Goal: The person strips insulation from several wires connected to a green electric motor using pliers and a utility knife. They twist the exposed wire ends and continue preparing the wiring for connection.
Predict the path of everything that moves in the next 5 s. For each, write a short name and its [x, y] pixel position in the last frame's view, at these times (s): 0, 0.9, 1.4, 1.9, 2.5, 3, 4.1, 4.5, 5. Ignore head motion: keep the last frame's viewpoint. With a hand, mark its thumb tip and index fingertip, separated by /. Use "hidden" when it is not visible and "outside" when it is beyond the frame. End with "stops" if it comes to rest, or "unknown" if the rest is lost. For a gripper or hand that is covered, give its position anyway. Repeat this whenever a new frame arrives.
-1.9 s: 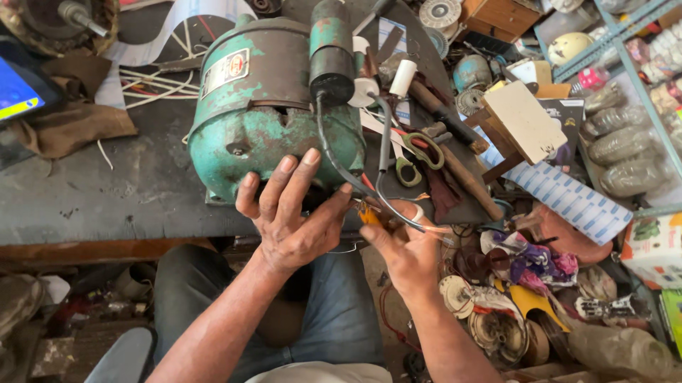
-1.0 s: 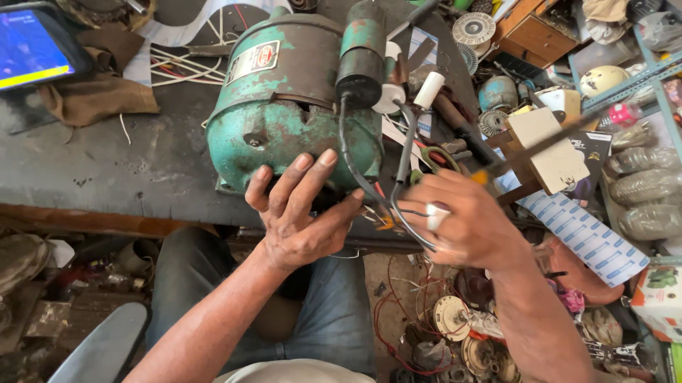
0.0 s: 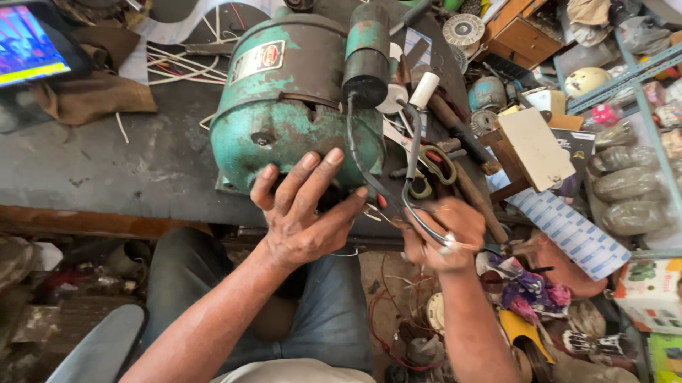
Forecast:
yellow hacksaw blade knife: [485, 249] [483, 254] [429, 280] [421, 273] [420, 274] [435, 271] [417, 199] [459, 245] [448, 230]
bunch of thin motor lead wires: [371, 211] [373, 219] [369, 207] [352, 210] [354, 206] [353, 206] [343, 203] [346, 201] [348, 206]
left hand: [353, 196]/[364, 194] [361, 205]/[367, 200] [355, 214]/[350, 205] [338, 222]/[343, 214] [347, 218]/[356, 215] [369, 233]/[381, 224] [348, 201]/[368, 188] [350, 204]/[369, 190] [346, 200]/[370, 188]
right hand: [403, 218]/[408, 210] [448, 234]/[467, 229] [417, 271]/[427, 262] [411, 265]/[420, 259] [409, 267]/[420, 260] [421, 261]/[431, 250] [381, 204]/[393, 196] [413, 213]/[425, 210] [385, 220]/[399, 212]

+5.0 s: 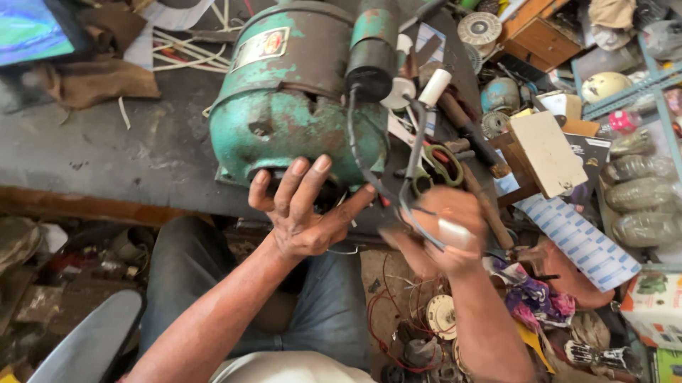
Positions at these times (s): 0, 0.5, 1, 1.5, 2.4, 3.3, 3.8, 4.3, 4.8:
yellow hacksaw blade knife: [453, 234] [477, 178] [405, 252] [381, 220] [391, 239] [412, 245] [409, 239] [490, 222] [500, 200]
bunch of thin motor lead wires: [350, 204] [353, 205] [364, 202] [372, 212] [373, 212] [372, 214] [372, 209] stops
left hand: [348, 197]/[373, 187] [344, 195]/[372, 186] [368, 196]/[383, 187] [379, 198]/[381, 186] [366, 199]/[379, 184] [364, 199]/[380, 186] [357, 194]/[380, 184] stops
right hand: [388, 221]/[402, 213] [380, 213]/[386, 201] [402, 256]/[409, 236] [371, 229]/[387, 212] [382, 242]/[410, 220] [392, 248]/[408, 232] [400, 245]/[413, 229] [400, 238]/[406, 226] [424, 234]/[424, 223]

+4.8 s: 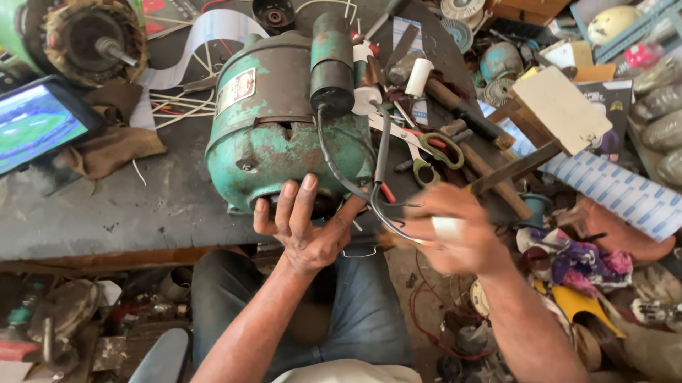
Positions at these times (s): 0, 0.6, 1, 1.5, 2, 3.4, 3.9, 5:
yellow hacksaw blade knife: [471, 188] [389, 223] [382, 221] [400, 233] [433, 233] [370, 279] [344, 291] [368, 226]
left hand: [343, 204]/[362, 192] [355, 205]/[359, 195] [353, 204]/[360, 194] [357, 204]/[360, 196] [349, 206]/[355, 194] [352, 205]/[359, 195] [351, 205]/[357, 197] [347, 203]/[354, 193]
right hand: [409, 234]/[404, 224] [384, 224]/[398, 216] [372, 214]/[385, 210] [391, 225]/[405, 216] [389, 228]/[406, 219] [374, 260]/[381, 231] [389, 239]/[384, 229] [368, 239]/[382, 219]

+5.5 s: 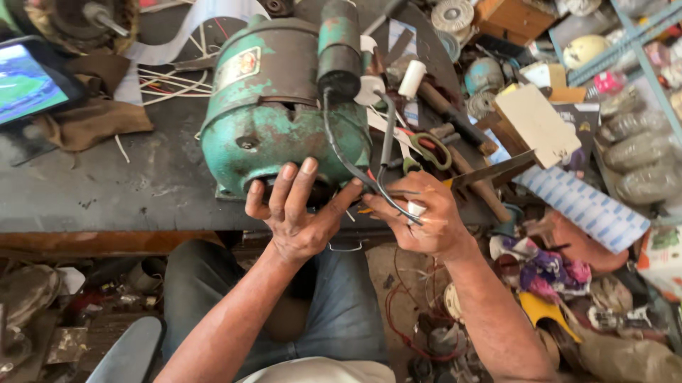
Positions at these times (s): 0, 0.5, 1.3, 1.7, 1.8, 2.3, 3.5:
yellow hacksaw blade knife: [452, 183] [452, 172] [371, 206] [382, 208] [367, 196] [435, 269] [425, 264]
left hand: [339, 190]/[355, 182] [337, 189]/[356, 179] [348, 190]/[355, 180] [334, 189]/[352, 179] [332, 189]/[351, 178] [365, 213]/[358, 202] [351, 225]/[355, 215]
right hand: [379, 211]/[374, 200] [378, 213]/[378, 202] [359, 200]/[374, 182] [375, 205]/[383, 193] [362, 199]/[370, 184] [421, 259]/[436, 249] [411, 256]/[423, 243]

